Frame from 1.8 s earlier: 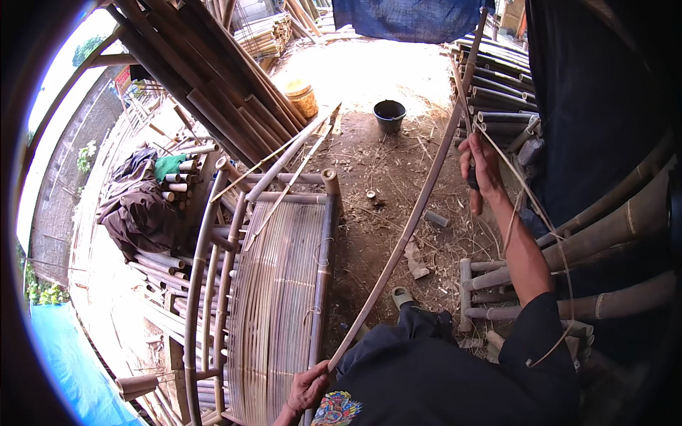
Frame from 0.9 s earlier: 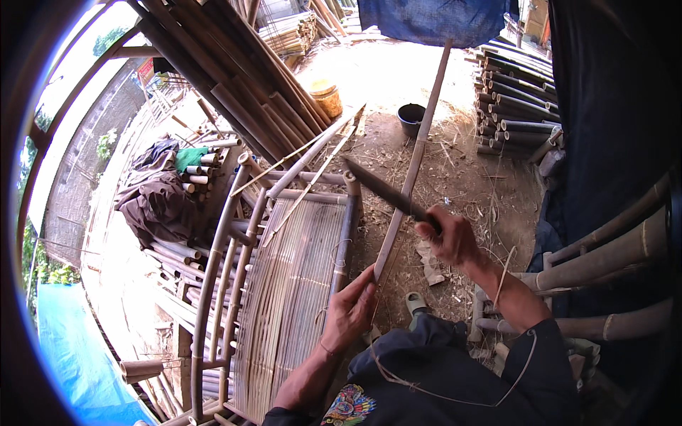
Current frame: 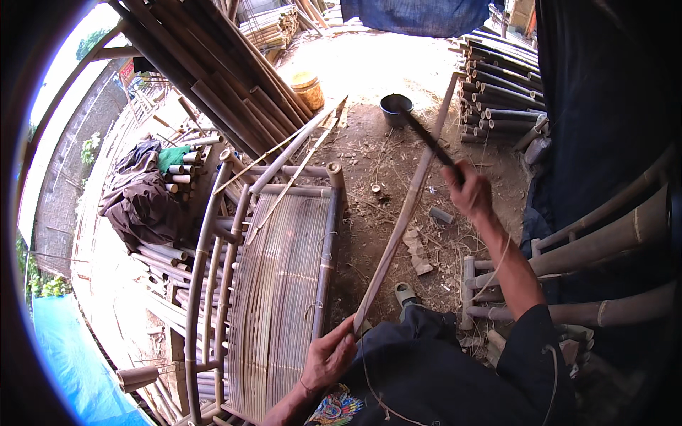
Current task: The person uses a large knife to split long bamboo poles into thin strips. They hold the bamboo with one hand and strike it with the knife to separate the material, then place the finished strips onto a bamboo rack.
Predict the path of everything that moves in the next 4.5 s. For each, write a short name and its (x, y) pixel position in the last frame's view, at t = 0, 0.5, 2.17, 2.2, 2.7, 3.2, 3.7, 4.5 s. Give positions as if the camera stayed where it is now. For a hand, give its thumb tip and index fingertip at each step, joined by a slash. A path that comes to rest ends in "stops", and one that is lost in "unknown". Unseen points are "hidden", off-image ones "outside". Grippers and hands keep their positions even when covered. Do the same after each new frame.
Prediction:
large knife with wooden handle: (433, 145) (463, 119) (396, 205) (389, 221) (418, 167) (467, 121) (459, 157) (388, 225)
long narrow bamboo slat: (403, 222) (372, 223) (392, 215) (394, 216) (406, 221) (411, 239) (412, 225) (384, 214)
left hand: (352, 339)/(357, 317) (333, 335)/(342, 324) (356, 318)/(358, 298) (355, 319)/(357, 299) (357, 330)/(361, 313) (334, 366)/(335, 353) (349, 322)/(375, 328) (366, 284)/(368, 276)
right hand: (447, 171)/(455, 181) (475, 147)/(483, 162) (411, 230)/(427, 226) (409, 233)/(425, 228) (433, 194)/(445, 197) (485, 139)/(496, 153) (443, 157)/(440, 167) (396, 238)/(418, 228)

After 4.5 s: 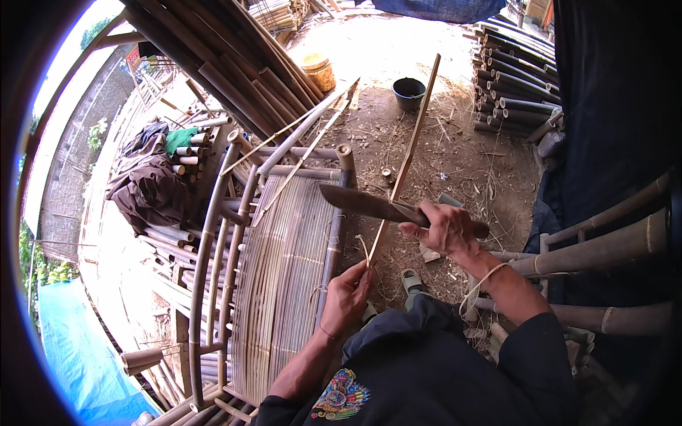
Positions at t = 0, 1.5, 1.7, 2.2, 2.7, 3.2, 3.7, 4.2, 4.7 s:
large knife with wooden handle: (396, 212) (468, 126) (487, 111) (464, 173) (442, 220) (448, 151) (328, 89) (227, 196) (213, 207)
long narrow bamboo slat: (392, 200) (457, 178) (463, 181) (337, 165) (191, 242) (280, 232) (244, 265) (225, 288) (218, 297)
left hand: (371, 273)/(374, 264) (420, 276)/(422, 281) (416, 295)/(417, 298) (304, 273)/(305, 259) (112, 281)/(108, 252) (252, 252)/(259, 241) (232, 298)/(234, 293) (225, 332)/(230, 330) (221, 336)/(226, 333)
right hand: (404, 226)/(427, 217) (482, 144)/(490, 157) (502, 130)/(505, 141) (516, 185)/(527, 187) (435, 229)/(439, 234) (445, 136)/(436, 139) (314, 99)/(321, 108) (221, 209)/(228, 205) (209, 216)/(217, 218)

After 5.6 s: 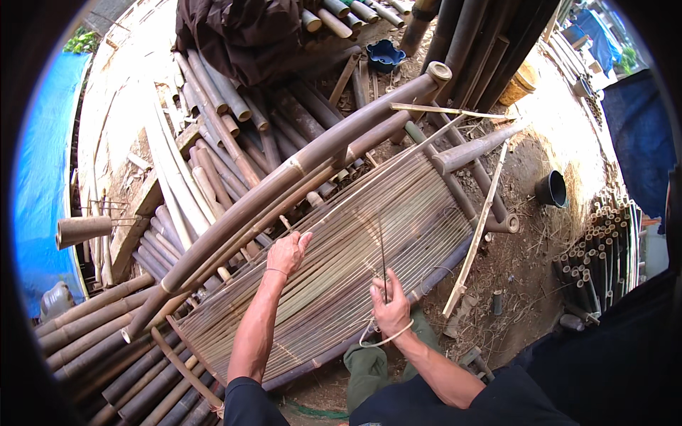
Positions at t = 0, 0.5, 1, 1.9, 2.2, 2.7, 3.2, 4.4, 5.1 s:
large knife with wooden handle: (384, 266) (470, 330) (469, 360) (472, 352) (472, 349) hidden hidden (446, 323) (426, 298)
long narrow bamboo slat: (336, 204) (316, 213) (315, 215) (316, 215) (327, 196) hidden hidden hidden hidden
wide split bamboo pole: (477, 148) (477, 148) (477, 148) (477, 148) (477, 148) (477, 148) (477, 148) (488, 282) (422, 398)
thin pale bamboo strip: (482, 222) (482, 222) (482, 222) (482, 222) (482, 222) (484, 197) (467, 136) (468, 111) (468, 111)
left hand: (309, 235)/(297, 246) (311, 218)/(302, 228) (315, 223)/(306, 232) (320, 213)/(313, 216) (343, 209)/(332, 200) (434, 285)/(416, 292) (426, 161)/(415, 163) outside/(385, 412) outside
right hand: (373, 289)/(389, 271) (470, 348)/(480, 339) (464, 368)/(471, 364) (465, 366)/(468, 367) (471, 365)/(471, 364) (468, 364)/(469, 368) (462, 364)/(463, 365) (463, 340)/(476, 328) (442, 318)/(449, 311)

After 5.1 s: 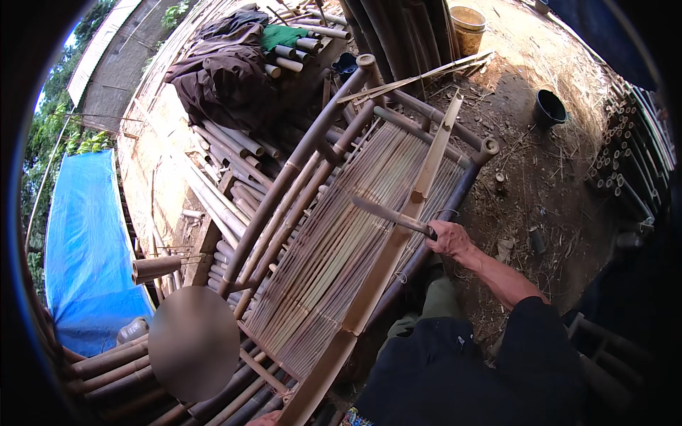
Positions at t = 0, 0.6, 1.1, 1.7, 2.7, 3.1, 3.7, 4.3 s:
large knife with wooden handle: (405, 220) (447, 201) (411, 244) (463, 196) (637, 194) (668, 220) (599, 242) (650, 238)
wide split bamboo pole: (378, 277) (394, 294) (397, 269) (421, 239) (542, 253) (527, 252) (518, 276) (589, 191)
left hand: (287, 425)/(294, 412) outside (397, 276)/(395, 280) (368, 322)/(372, 311) (409, 382)/(413, 371) (395, 378)/(394, 368) (481, 333)/(496, 314) unknown
right hand: (428, 236)/(434, 229) (437, 205)/(441, 212) (404, 265)/(411, 270) (475, 220)/(496, 217) (640, 221)/(640, 226) (664, 220)/(659, 236) (595, 235)/(591, 236) (641, 238)/(635, 224)

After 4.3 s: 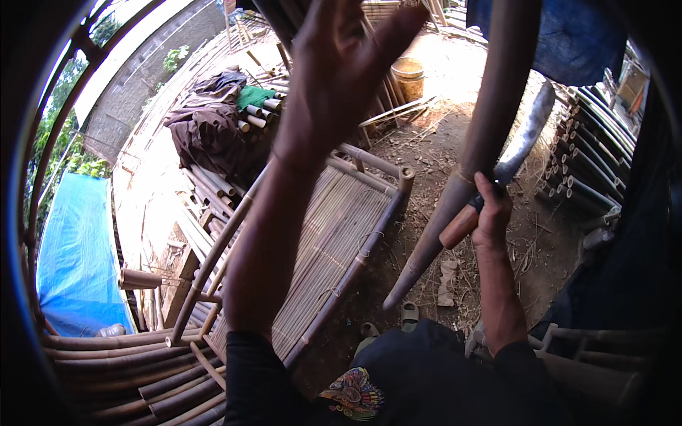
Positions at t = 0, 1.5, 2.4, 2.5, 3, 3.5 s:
large knife with wooden handle: (506, 170) outside outside (387, 425) (427, 409) (454, 379)
wide split bamboo pole: (469, 176) (402, 393) (399, 417) (400, 419) hidden hidden
left hand: (404, 51)/(361, 5) (386, 386)/(400, 388) (379, 419)/(379, 424) (379, 420)/outside outside unknown
right hand: (482, 173)/(480, 167) outside outside outside (407, 423)/(427, 410) (439, 383)/(453, 373)

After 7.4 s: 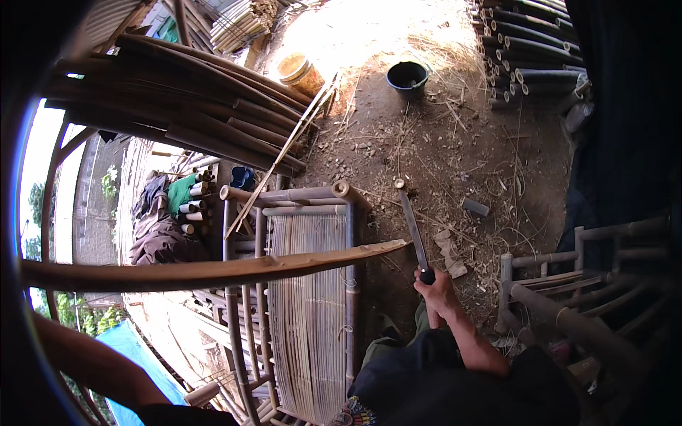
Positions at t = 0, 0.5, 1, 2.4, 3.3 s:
large knife with wooden handle: (417, 243) (544, 164) (568, 201) (272, 187) (481, 378)
thin flexible bamboo offcut: hidden (533, 157) (542, 211) hidden hidden
right hand: (417, 284)/(421, 277) (536, 172)/(525, 154) (558, 213)/(552, 182) (269, 230)/(275, 206) (455, 400)/(462, 386)

